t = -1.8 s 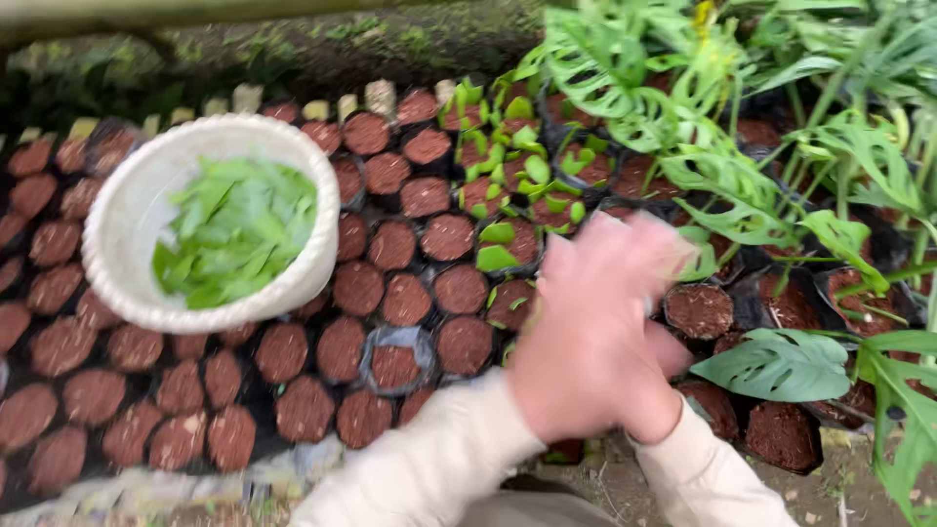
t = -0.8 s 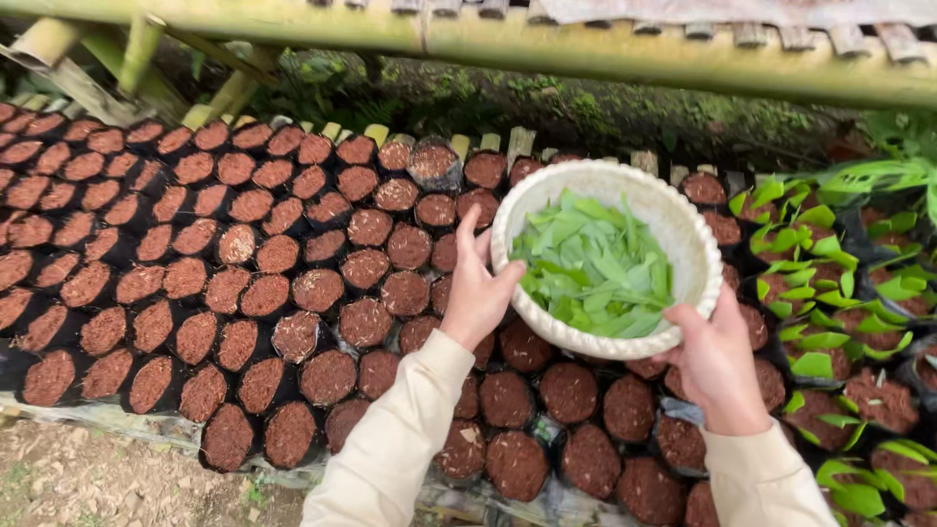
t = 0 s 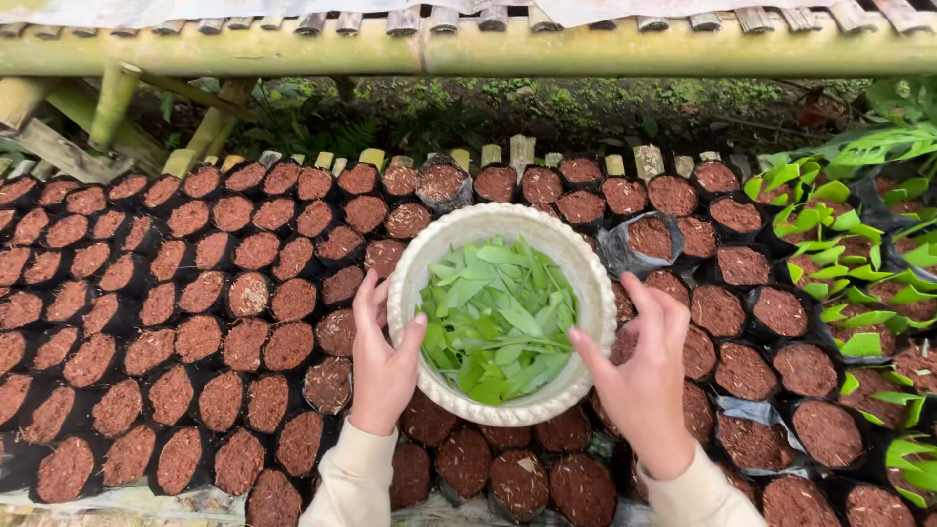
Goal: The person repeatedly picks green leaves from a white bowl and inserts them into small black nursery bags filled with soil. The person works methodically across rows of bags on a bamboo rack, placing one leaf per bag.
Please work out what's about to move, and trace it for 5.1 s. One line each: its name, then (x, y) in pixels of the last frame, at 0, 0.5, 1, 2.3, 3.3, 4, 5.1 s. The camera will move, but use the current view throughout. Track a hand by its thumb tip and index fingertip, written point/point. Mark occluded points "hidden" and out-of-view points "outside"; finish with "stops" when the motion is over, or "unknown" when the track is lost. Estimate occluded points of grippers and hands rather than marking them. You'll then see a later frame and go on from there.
small green leaf: hidden hidden (602, 306) outside (876, 482) (855, 477) hidden
left hand: (419, 317)/(372, 271) (419, 336)/(379, 289) (436, 345)/(385, 314) outside/(749, 503) (834, 475)/(819, 467) (819, 469)/(811, 471) (818, 469)/(812, 469)
right hand: (578, 338)/(625, 284) (518, 328)/(527, 320) (605, 324)/(598, 313) outside (903, 502)/(901, 487) (872, 486)/(863, 475) (861, 487)/(855, 479)

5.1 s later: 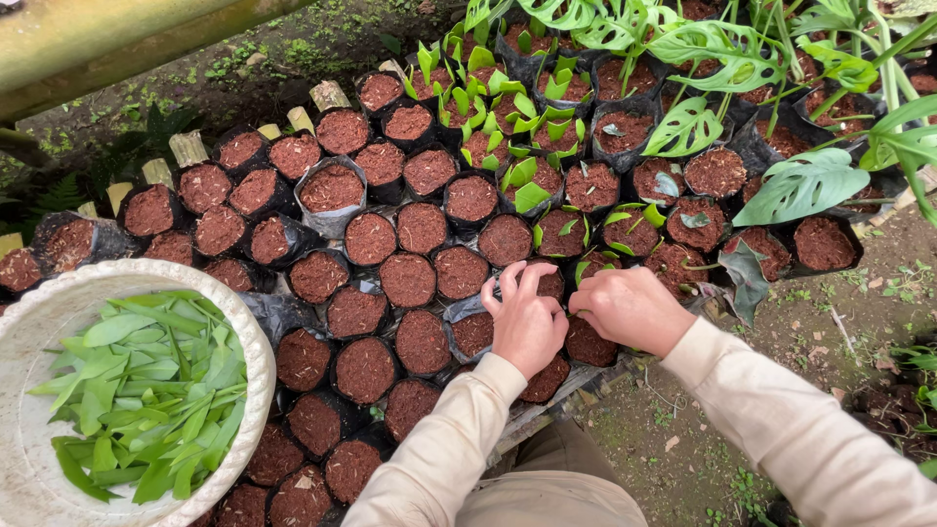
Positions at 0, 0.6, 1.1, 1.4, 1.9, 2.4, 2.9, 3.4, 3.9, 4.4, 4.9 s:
small green leaf: hidden (580, 301) (580, 301) (580, 301) (580, 301) (580, 301) (580, 301) (569, 317) (559, 309) stops
left hand: (559, 321)/(557, 323) (581, 329)/(565, 315) (584, 329)/(566, 312) (576, 320)/(564, 312) (584, 313)/(570, 306) (581, 342)/(565, 312) (452, 447)/(440, 404) (531, 354)/(529, 342) (556, 328)/(544, 323) (568, 326)/(547, 325) (565, 324)/(550, 319)
right hand: (585, 318)/(580, 314) (633, 357)/(638, 344) (609, 361)/(611, 346) (614, 376)/(612, 328) (591, 364)/(598, 289) (622, 370)/(607, 300) (599, 301)/(590, 261) (593, 321)/(588, 316) (578, 310)/(569, 303) stops

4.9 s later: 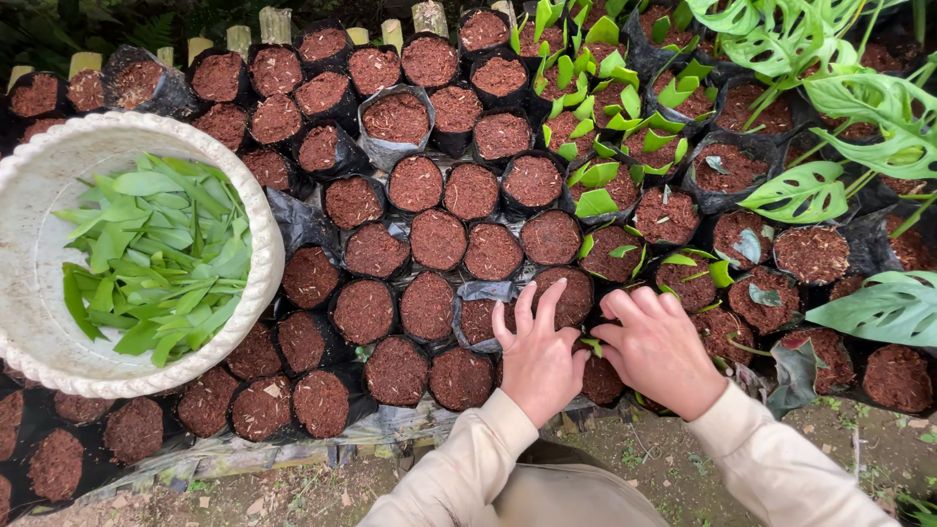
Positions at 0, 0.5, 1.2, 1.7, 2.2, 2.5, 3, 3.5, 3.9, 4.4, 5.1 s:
small green leaf: (591, 346) (594, 344) (601, 356) hidden hidden hidden hidden (620, 350) stops
small green leaf: hidden hidden hidden hidden hidden hidden (340, 291) (558, 430) (584, 451) (566, 432) (698, 419)
left hand: (585, 360)/(573, 348) (589, 358)/(579, 351) (605, 368)/(584, 351) (612, 371)/(590, 344) (361, 436)/(353, 411) (282, 462)/(283, 437) (351, 451)/(375, 419) (523, 451)/(523, 449) (555, 464)/(549, 462) (538, 449)/(523, 438) (580, 437)/(583, 399)
right hand: (603, 355)/(598, 337) (609, 358)/(603, 336) (627, 366)/(624, 341) (646, 388)/(661, 370) (253, 267)/(240, 258) (244, 246)/(247, 233) (358, 315)/(357, 305) (560, 450)/(555, 437) (593, 455)/(605, 435) (582, 440)/(591, 426) (686, 414)/(696, 405)

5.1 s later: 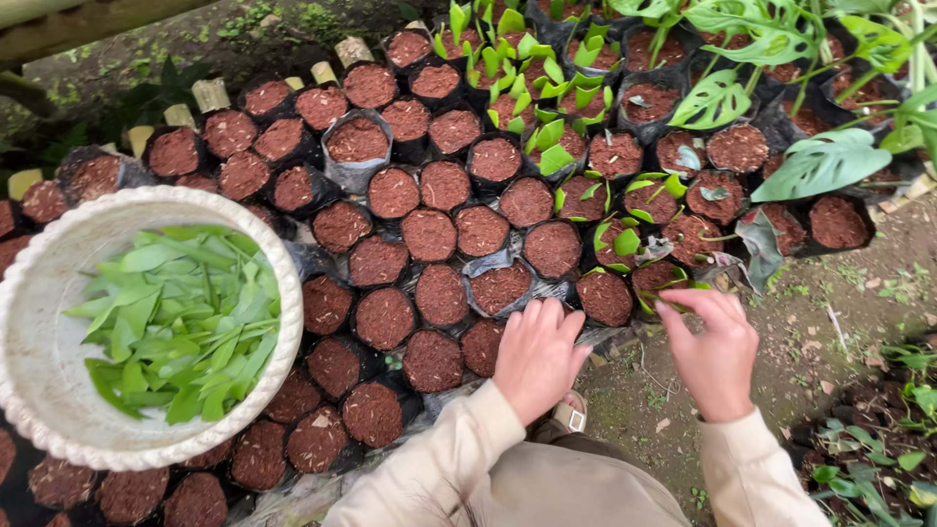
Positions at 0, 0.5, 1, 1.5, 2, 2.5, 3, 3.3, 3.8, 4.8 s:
small green leaf: (674, 305) (632, 284) (629, 285) (627, 287) (630, 286) hidden hidden hidden hidden (599, 266)
left hand: (587, 356)/(580, 324) (611, 354)/(605, 300) (612, 347)/(601, 298) (613, 351)/(598, 304) (611, 349)/(597, 295) (607, 340)/(596, 305) (602, 333)/(597, 303) (603, 333)/(599, 304) (602, 328)/(602, 302) (569, 281)/(566, 286)
right hand: (663, 305)/(668, 294) (630, 288)/(630, 283) (626, 287)/(627, 282) (624, 287)/(626, 284) (630, 289)/(635, 282) (628, 290)/(638, 280) (624, 294)/(632, 284) (619, 293)/(626, 284) (630, 290)/(636, 280) (621, 264)/(611, 262)

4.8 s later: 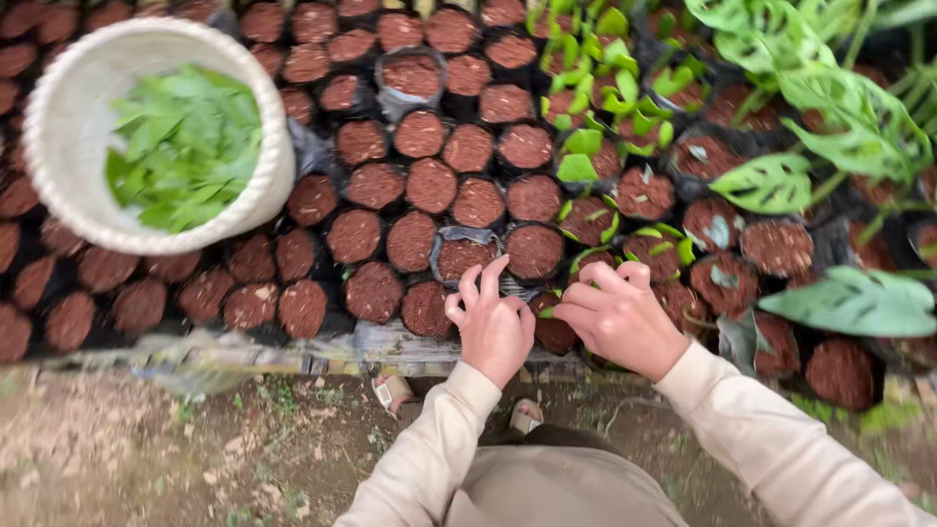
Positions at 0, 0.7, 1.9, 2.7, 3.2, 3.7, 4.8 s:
left hand: (526, 314)/(522, 316) (529, 300)/(532, 299) (545, 311)/(532, 312) (537, 314)/(530, 314) (538, 315)/(532, 317) (542, 317)/(536, 318) (319, 322)/(296, 293)
right hand: (573, 320)/(562, 315) (566, 296)/(567, 296) (545, 295)/(553, 291) (544, 297)/(552, 294) (570, 289)/(551, 278) (554, 310)/(546, 301) (275, 171)/(246, 148)

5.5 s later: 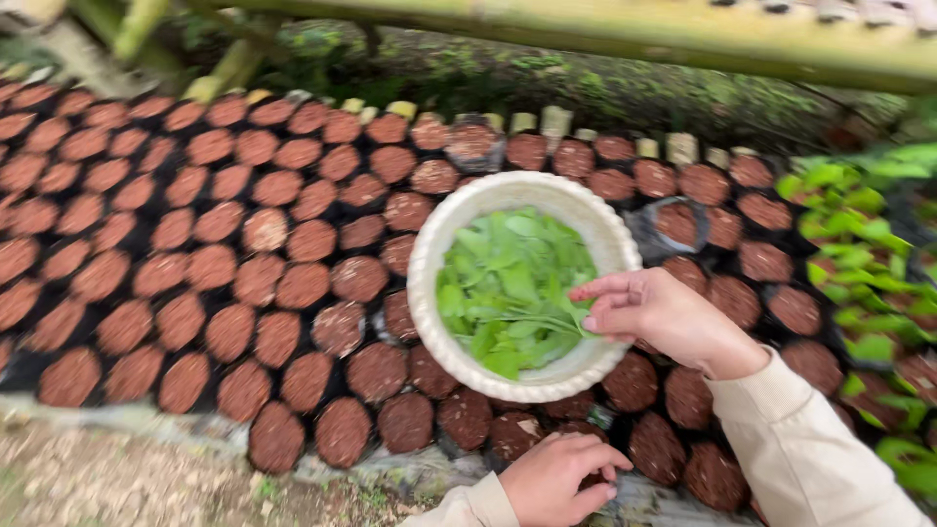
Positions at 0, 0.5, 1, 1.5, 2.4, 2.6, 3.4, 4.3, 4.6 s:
small green leaf: (581, 321) (928, 523) outside outside (898, 505) (904, 524) hidden (865, 514) (865, 514)
left hand: (606, 493)/(623, 471) outside outside outside outside outside/(855, 514) outside/(826, 509) (877, 485)/(863, 476) (891, 483)/(899, 480)
right hand: (592, 324)/(575, 306) (894, 524)/(892, 519) outside (897, 510)/(903, 515) (911, 513)/(925, 521) (902, 507)/(917, 519) (886, 501)/(890, 509) outside outside

